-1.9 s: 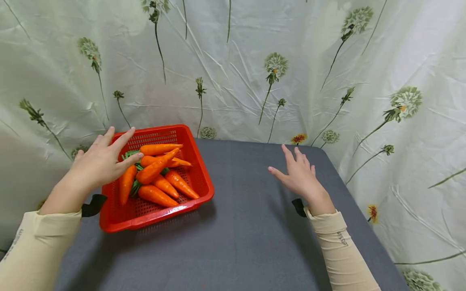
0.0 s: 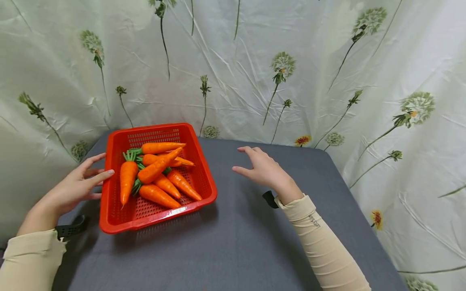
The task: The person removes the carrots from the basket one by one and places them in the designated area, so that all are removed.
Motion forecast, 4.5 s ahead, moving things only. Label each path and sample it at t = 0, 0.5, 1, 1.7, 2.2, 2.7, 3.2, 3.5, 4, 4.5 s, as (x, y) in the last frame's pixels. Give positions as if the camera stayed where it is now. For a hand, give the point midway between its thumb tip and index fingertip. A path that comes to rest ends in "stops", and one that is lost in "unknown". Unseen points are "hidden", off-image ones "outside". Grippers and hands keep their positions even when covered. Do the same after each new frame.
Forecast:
left hand: (105, 163) (105, 166) (102, 168) (100, 171) stops
right hand: (233, 160) (220, 159) (203, 155) (181, 151) (166, 155) (169, 160) (171, 167) (173, 168) (173, 171) (175, 171)

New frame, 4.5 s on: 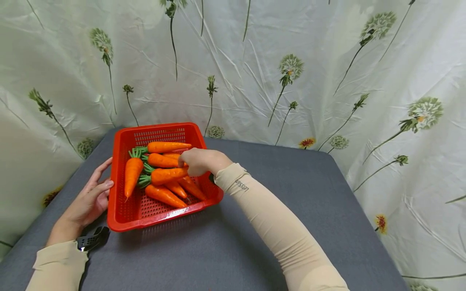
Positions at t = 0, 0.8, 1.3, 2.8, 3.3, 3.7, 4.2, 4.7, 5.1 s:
orange toy carrot with green top: (168, 175) (181, 166) (190, 156) (239, 151) (243, 158) (241, 161) (240, 164) (236, 166) (234, 166)
right hand: (182, 170) (196, 164) (205, 159) (244, 160) (246, 166) (243, 169) (239, 174) (231, 178) (228, 179)

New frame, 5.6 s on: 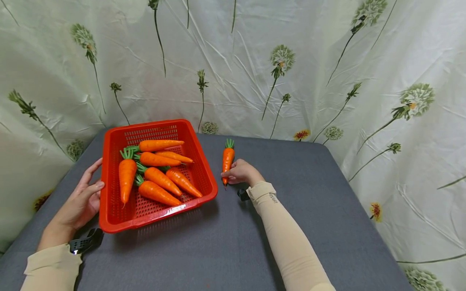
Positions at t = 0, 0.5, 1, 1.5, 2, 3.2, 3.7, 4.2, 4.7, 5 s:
right hand: (223, 176) (223, 174) (225, 172) (226, 169) (229, 160) (208, 139) (192, 140) (177, 144) (160, 150) (152, 155)

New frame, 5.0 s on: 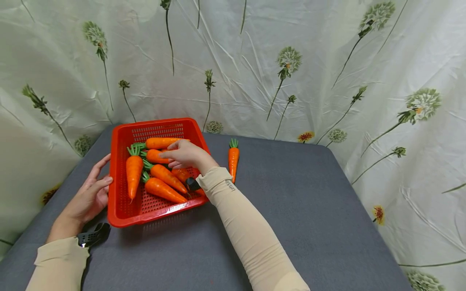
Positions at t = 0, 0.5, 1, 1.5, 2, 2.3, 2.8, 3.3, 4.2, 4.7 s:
orange toy carrot with green top: (134, 174) (134, 174) (134, 174) (134, 174) (134, 174) (133, 174) (135, 174) (138, 172) (146, 160) (154, 157)
right hand: (159, 153) (147, 163) (140, 171) (133, 173) (130, 179) (128, 182) (130, 180) (136, 174) (145, 163) (154, 161)

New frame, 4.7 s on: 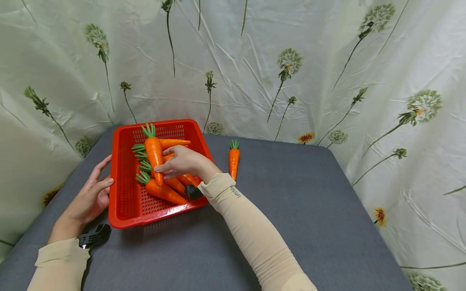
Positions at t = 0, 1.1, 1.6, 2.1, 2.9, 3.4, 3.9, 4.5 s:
orange toy carrot with green top: (155, 158) (174, 152) (187, 149) (205, 147) (214, 147) (218, 148) (222, 149) (229, 153)
right hand: (154, 162) (174, 156) (186, 154) (204, 152) (214, 152) (218, 153) (222, 154) (229, 158)

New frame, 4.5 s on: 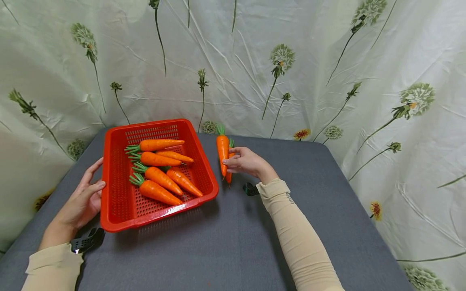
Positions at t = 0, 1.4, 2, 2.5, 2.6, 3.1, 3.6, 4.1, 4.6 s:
orange toy carrot with green top: (223, 152) (235, 157) (239, 158) (241, 161) stops
right hand: (223, 157) (236, 161) (239, 162) stops

